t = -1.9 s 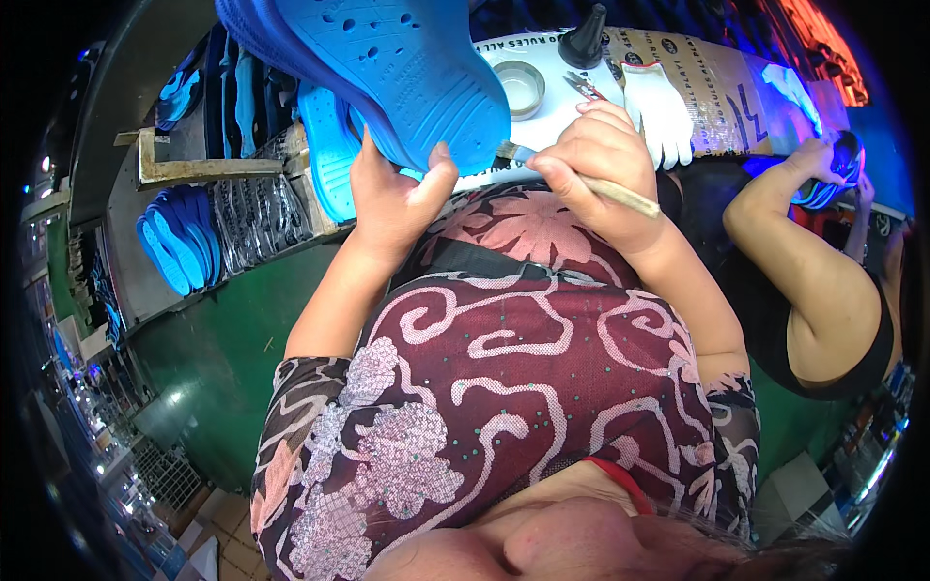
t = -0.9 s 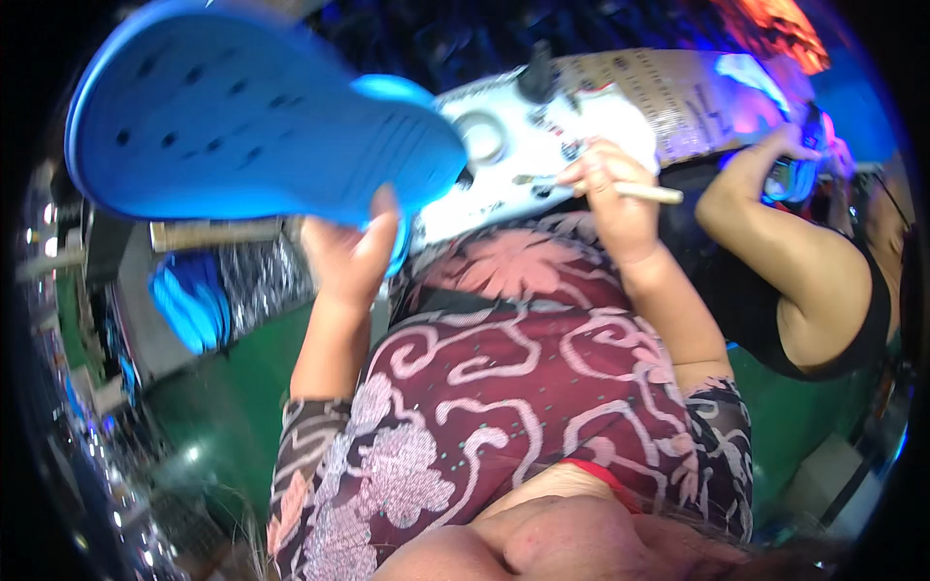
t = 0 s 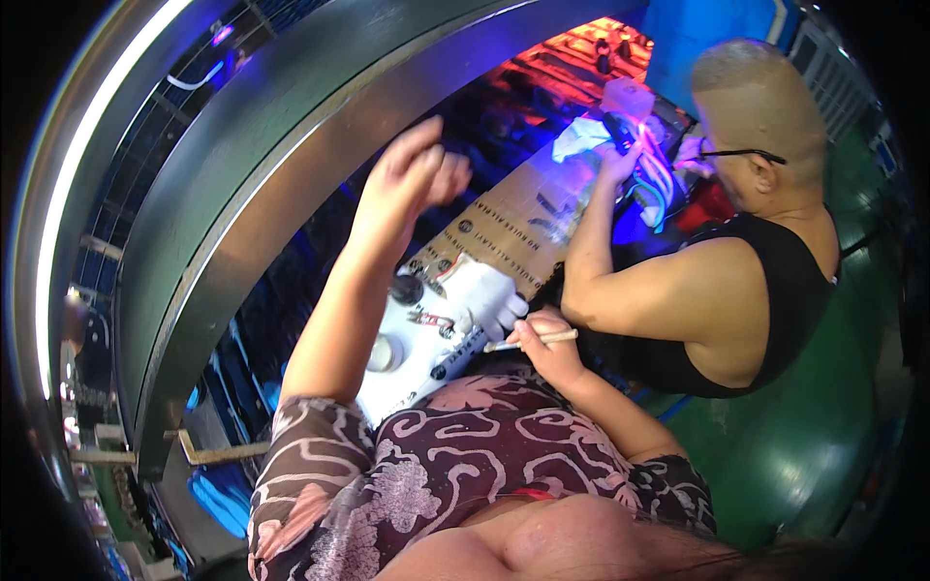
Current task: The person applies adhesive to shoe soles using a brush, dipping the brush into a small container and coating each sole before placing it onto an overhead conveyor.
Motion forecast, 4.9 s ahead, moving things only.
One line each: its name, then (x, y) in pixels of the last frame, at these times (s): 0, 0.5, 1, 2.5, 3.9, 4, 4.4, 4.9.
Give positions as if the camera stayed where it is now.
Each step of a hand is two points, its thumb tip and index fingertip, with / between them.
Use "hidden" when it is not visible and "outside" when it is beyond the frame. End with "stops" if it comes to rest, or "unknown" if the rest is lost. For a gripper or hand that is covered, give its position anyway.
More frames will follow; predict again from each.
wooden-handled glue brush: (532, 340) (472, 328) (393, 343) (387, 403) (430, 392) (434, 391) (492, 351) (499, 366)
blue shoe sole: (336, 381) (342, 406) (343, 403) (299, 379) (400, 361) (370, 369) (296, 377) hidden
left hand: (438, 157)/(444, 130) (353, 431)/(332, 415) (335, 435)/(324, 429) (352, 415)/(309, 398) (363, 407)/(350, 396) (354, 409)/(340, 398) (318, 463)/(313, 396) outside
right hand: (522, 322)/(518, 339) (455, 310)/(458, 333) (377, 348)/(386, 346) (363, 397)/(378, 399) (378, 398)/(395, 401) (378, 389)/(394, 397) (466, 338)/(468, 353) (478, 352)/(481, 365)

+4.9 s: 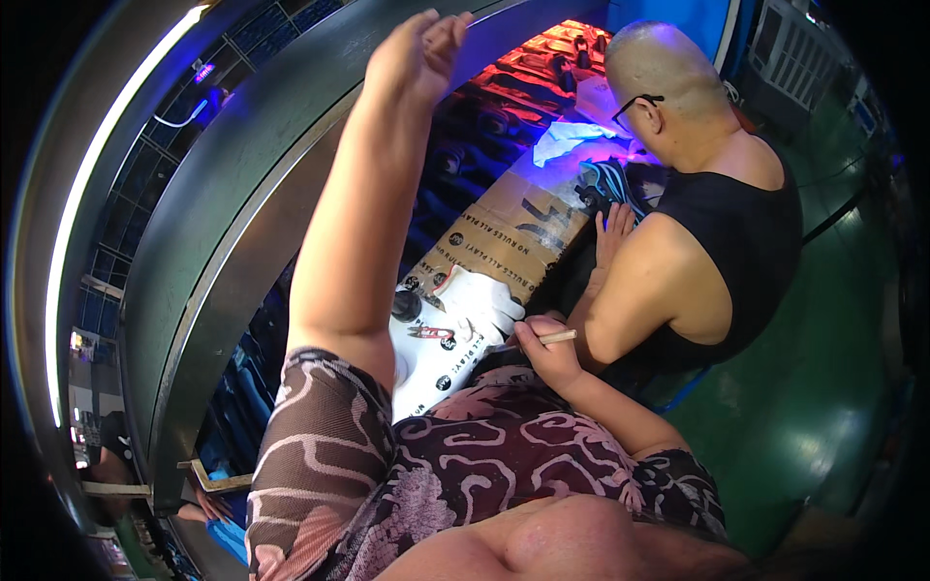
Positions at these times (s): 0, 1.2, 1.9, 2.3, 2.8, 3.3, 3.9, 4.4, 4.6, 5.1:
wooden-handled glue brush: (535, 340) (466, 349) (464, 347) (429, 360) (421, 402) (426, 397) (423, 400) (425, 401) (428, 404) (457, 368)
blue shoe sole: hidden (307, 455) (318, 449) (286, 427) (284, 406) (296, 403) (290, 407) (282, 416) (280, 415) (254, 400)
left hand: (430, 14)/(450, 21) (358, 463)/(344, 456) (323, 468)/(330, 464) (349, 440)/(334, 426) (359, 429)/(337, 413) (363, 431)/(339, 413) (364, 429)/(342, 412) (363, 427)/(342, 416) (362, 429)/(341, 414) (345, 419)/(323, 404)
right hand: (516, 328)/(518, 342) (449, 331)/(457, 351) (445, 332)/(452, 352) (407, 346)/(415, 365) (396, 400)/(410, 404) (399, 398)/(416, 399) (398, 401)/(413, 404) (401, 398)/(415, 405) (406, 401)/(420, 406) (435, 353)/(440, 370)

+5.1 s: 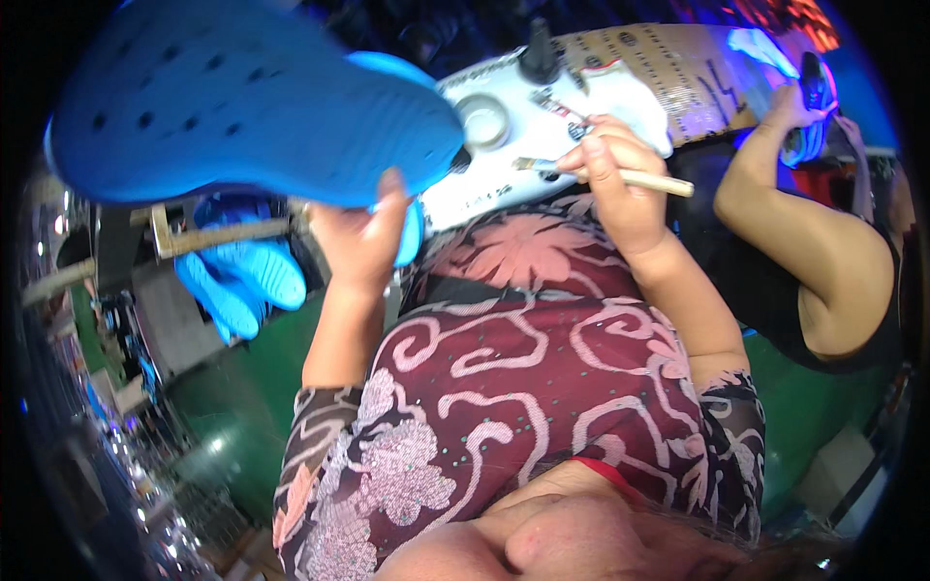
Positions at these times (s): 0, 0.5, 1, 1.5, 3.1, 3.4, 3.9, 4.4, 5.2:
wooden-handled glue brush: (603, 174) (688, 193) (649, 188) (588, 182) (484, 140) (469, 209) (462, 226) (465, 222) (475, 213)
blue shoe sole: (262, 116) (669, 23) hidden hidden hidden hidden hidden hidden hidden
blue shoe sole: (407, 225) (407, 225) (407, 225) (407, 225) (263, 180) (250, 152) (241, 166) (248, 169) (255, 163)
left hand: (396, 176)/(370, 146) (610, 60)/(627, 25) unknown
right hand: (589, 138)/(571, 162) (668, 160)/(655, 175) (645, 158)/(624, 173) (589, 144)/(568, 165) (474, 106)/(463, 141) (438, 186)/(444, 205) (426, 210)/(442, 219) (429, 205)/(442, 216) (438, 197)/(455, 208)

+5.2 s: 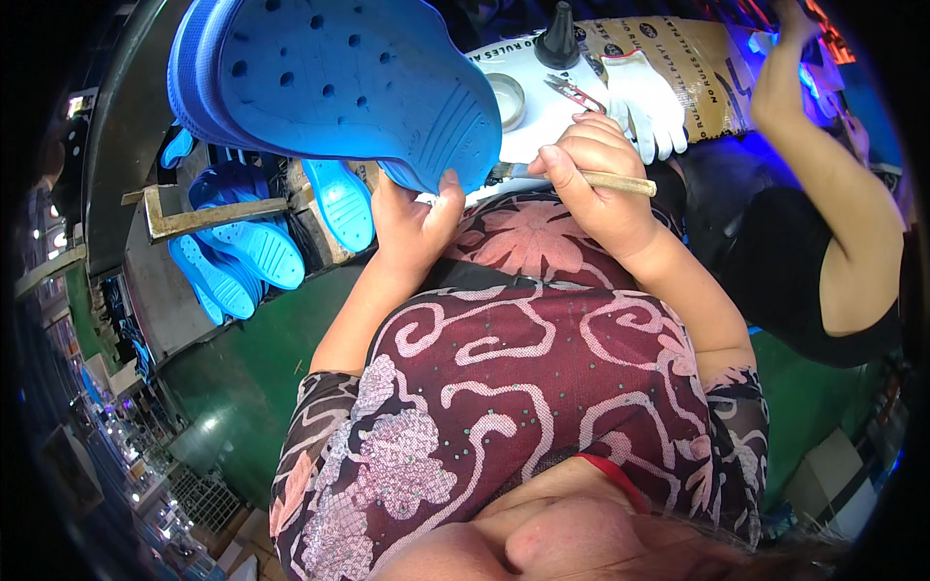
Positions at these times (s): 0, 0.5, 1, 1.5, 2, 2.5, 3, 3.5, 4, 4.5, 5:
wooden-handled glue brush: (574, 176) (578, 173) (581, 172) (582, 174) (586, 174) (590, 173) (600, 171) (594, 172) (598, 173) (580, 183) (568, 196)
blue shoe sole: (353, 87) (376, 85) (391, 85) (390, 82) (392, 82) (395, 82) (383, 85) (368, 84) (351, 92) (341, 99) (320, 112)

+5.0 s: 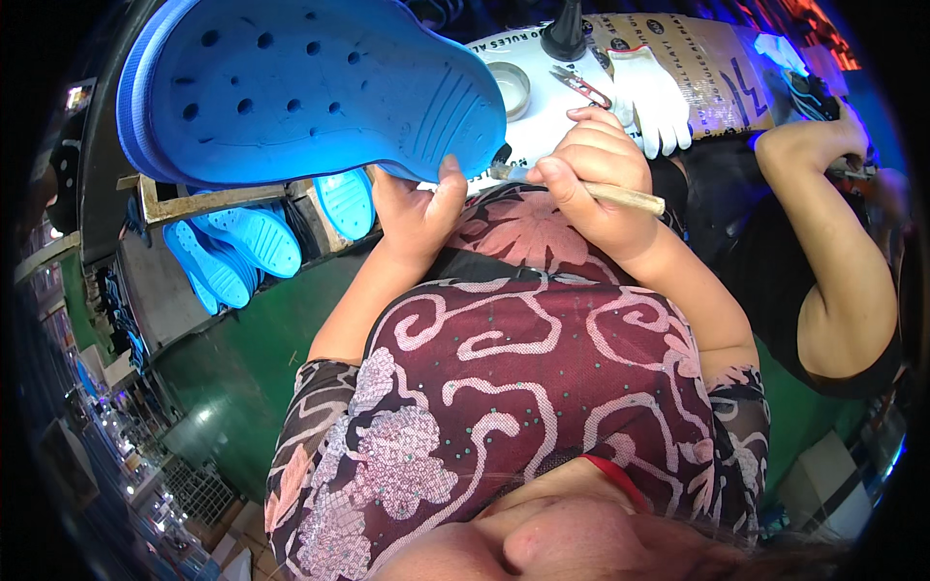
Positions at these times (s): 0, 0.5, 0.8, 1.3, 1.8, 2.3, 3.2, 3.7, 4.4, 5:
wooden-handled glue brush: (577, 186) (588, 174) (583, 175) (582, 184) (636, 150) (651, 145) (682, 184) (628, 167) (542, 144) (477, 166)
blue shoe sole: (323, 94) (325, 93) (338, 81) (340, 80) (348, 69) (318, 67) hidden hidden hidden hidden
blue shoe sole: (344, 199) (344, 199) (344, 199) (344, 199) (344, 199) (344, 199) (344, 199) (344, 199) (220, 212) (201, 198)
left hand: (451, 164)/(419, 130) (454, 165)/(429, 132) (456, 165)/(426, 128) (456, 165)/(422, 126) (450, 153)/(416, 117) (459, 146)/(430, 107) unknown
right hand: (539, 165)/(551, 176) (554, 149)/(560, 166) (552, 151)/(564, 165) (548, 166)/(562, 172) (628, 117)/(608, 138) (647, 111)/(621, 132) (682, 160)/(666, 170) (618, 141)/(602, 158) (536, 110)/(526, 138) (445, 134)/(449, 165)

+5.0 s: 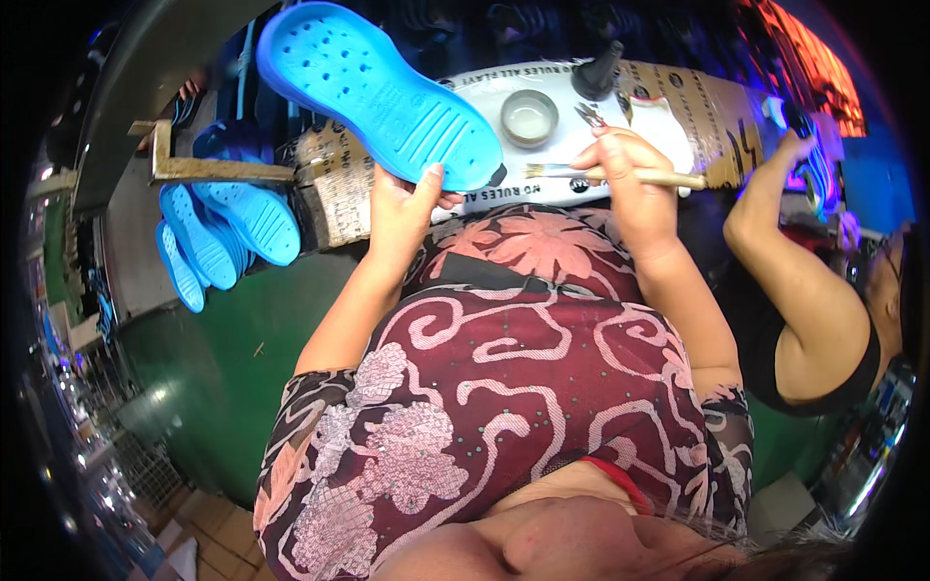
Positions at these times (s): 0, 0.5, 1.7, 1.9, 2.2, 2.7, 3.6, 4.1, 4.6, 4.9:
wooden-handled glue brush: (615, 174) (588, 194) (597, 209) (607, 215) (602, 218) (654, 200) (655, 235) (591, 132) (253, 166) (252, 207)
blue shoe sole: (381, 102) (429, 87) (433, 99) (422, 98) (418, 110) (519, 38) hidden hidden hidden hidden
left hand: (439, 164)/(423, 147) (465, 161)/(444, 132) (481, 171)/(457, 136) (477, 169)/(453, 133) (476, 173)/(452, 137) (447, 143)/(420, 105) unknown
right hand: (599, 141)/(584, 167) (561, 176)/(571, 183) (576, 185)/(576, 196) (583, 193)/(580, 203) (582, 194)/(582, 204) (639, 172)/(629, 186) (653, 205)/(636, 214) (623, 94)/(570, 110) (249, 191)/(250, 176) (245, 229)/(247, 191)

